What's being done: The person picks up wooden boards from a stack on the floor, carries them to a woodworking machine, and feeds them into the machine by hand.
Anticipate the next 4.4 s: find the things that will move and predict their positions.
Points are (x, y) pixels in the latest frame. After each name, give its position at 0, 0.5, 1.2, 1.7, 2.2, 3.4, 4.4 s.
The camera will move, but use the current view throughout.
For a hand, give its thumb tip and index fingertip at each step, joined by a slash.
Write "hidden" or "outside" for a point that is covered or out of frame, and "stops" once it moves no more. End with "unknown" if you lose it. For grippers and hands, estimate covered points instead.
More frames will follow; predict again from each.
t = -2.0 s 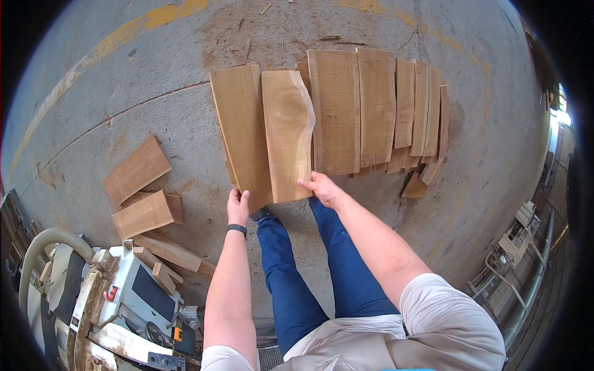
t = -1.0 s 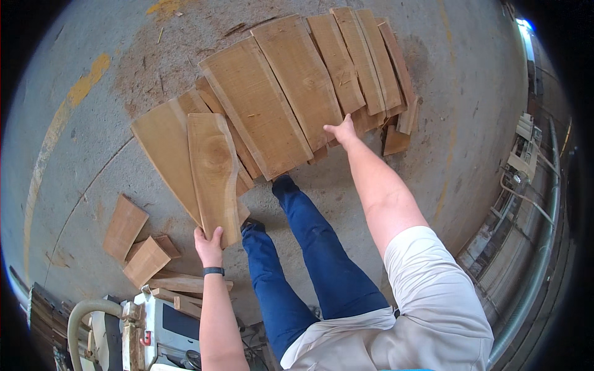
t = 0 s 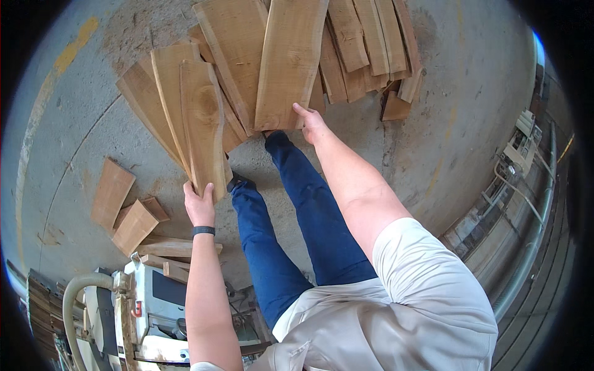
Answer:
wavy-edged wooden board with a knot: (204, 128) (189, 145) (184, 315) (223, 348) (261, 360) (247, 348) (237, 346)
plain golden-brown wooden board: (171, 102) (165, 133) (152, 314) (195, 360) outside (241, 356) (248, 344)
long wooden board with pale edges: (290, 60) (287, 59) (340, 176) (222, 233) (207, 360) (183, 343) (184, 349)
wide brown wooden board: (234, 56) (231, 61) (278, 179) (203, 235) (201, 340) (189, 330) (194, 353)
left hand: (210, 185)/(194, 182) (197, 212)/(180, 205) (212, 332)/(200, 329) (260, 345)/(251, 344) (287, 352)/(282, 349) (267, 348)/(263, 337) (263, 341)/(261, 337)
right hand: (292, 105)/(301, 108) (301, 113)/(298, 105) (349, 208)/(350, 183) (269, 260)/(259, 239) (270, 365)/(253, 355) (218, 350)/(206, 338) (244, 345)/(242, 341)

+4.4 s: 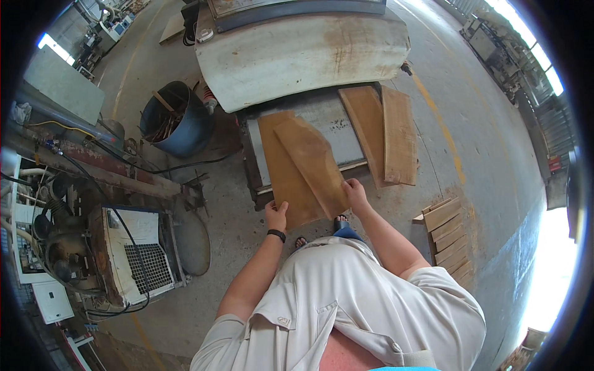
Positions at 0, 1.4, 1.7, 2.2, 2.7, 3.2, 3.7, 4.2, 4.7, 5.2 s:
wavy-edged wooden board with a knot: (314, 164) (313, 114) (310, 109) (312, 105) (311, 100) (313, 97) hidden hidden hidden hidden
plain golden-brown wooden board: (286, 176) (282, 128) (282, 122) (280, 115) (277, 113) (281, 105) hidden hidden hidden hidden
long wooden board with pale edges: (399, 136) (399, 136) (399, 136) (399, 136) (399, 136) (399, 136) (399, 136) (397, 137) (319, 161) (291, 163)
left hand: (286, 203)/(277, 201) (288, 164)/(286, 142) (286, 154)/(284, 132) (285, 142)/(281, 125) (288, 184)/(283, 174) (273, 215)/(268, 206) (274, 216)/(270, 206) (294, 211)/(293, 199) (298, 211)/(294, 199) (286, 210)/(276, 193)
right hand: (343, 183)/(343, 184) (329, 141)/(322, 126) (323, 128)/(316, 114) (301, 131)/(295, 119) (297, 118)/(298, 110) (304, 98)/(318, 97) (363, 133)/(372, 124) (407, 163)/(412, 164) (346, 188)/(342, 186) (371, 182)/(380, 162)

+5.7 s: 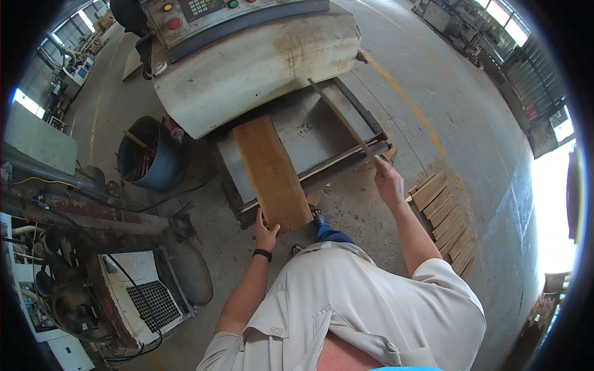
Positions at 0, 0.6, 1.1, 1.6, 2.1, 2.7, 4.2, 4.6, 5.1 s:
long wooden board with pale edges: (271, 174) (269, 171) (257, 184) (260, 177) (265, 171) (259, 160) (245, 135) (244, 133) hidden
wide brown wooden board: (342, 121) (323, 151) (328, 157) (303, 155) (302, 152) (296, 142) (285, 121) (284, 115) hidden
left hand: (279, 226)/(261, 209) (295, 225)/(292, 205) (287, 249)/(271, 235) (281, 226)/(272, 220) (298, 231)/(287, 227) (286, 203)/(278, 187) (252, 143)/(246, 132) (266, 157)/(263, 149) (301, 179)/(301, 173)
right hand: (379, 176)/(377, 157) (359, 183)/(356, 174) (365, 188)/(364, 172) (343, 181)/(342, 165) (347, 187)/(344, 165) (331, 170)/(321, 158) (272, 140)/(266, 133) (267, 132)/(262, 124) (318, 150)/(315, 143)

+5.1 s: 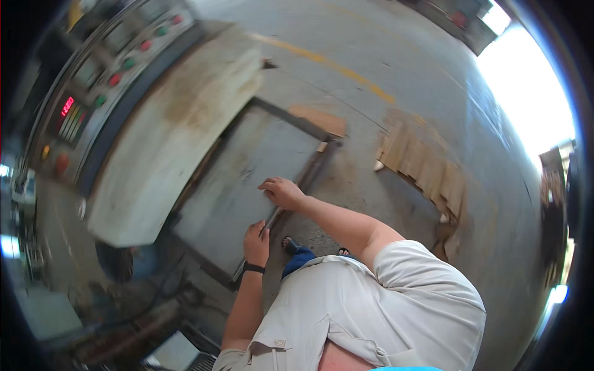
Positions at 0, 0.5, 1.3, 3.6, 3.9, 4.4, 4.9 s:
long bark-edged wooden boards: (396, 147) (396, 147) (396, 147) (396, 145) (397, 152) (399, 157) (409, 147)
narrow pale wooden board: hidden (442, 181) (442, 181) (435, 172) (433, 166) (433, 167) (445, 159)
narrow tapered wooden board: hidden (435, 175) (435, 175) (435, 175) (435, 175) (426, 160) (439, 153)
left hand: (267, 230)/(264, 223) (344, 236)/(345, 229) (357, 201)/(354, 198) (389, 151)/(386, 154) (393, 158)/(386, 158) (399, 170)/(390, 167) (403, 156)/(398, 151)
right hand: (268, 194)/(261, 187) (397, 286)/(398, 286) (419, 238)/(419, 237) (428, 193)/(428, 199) (424, 185)/(421, 193) (419, 184)/(420, 193) (434, 181)/(434, 183)

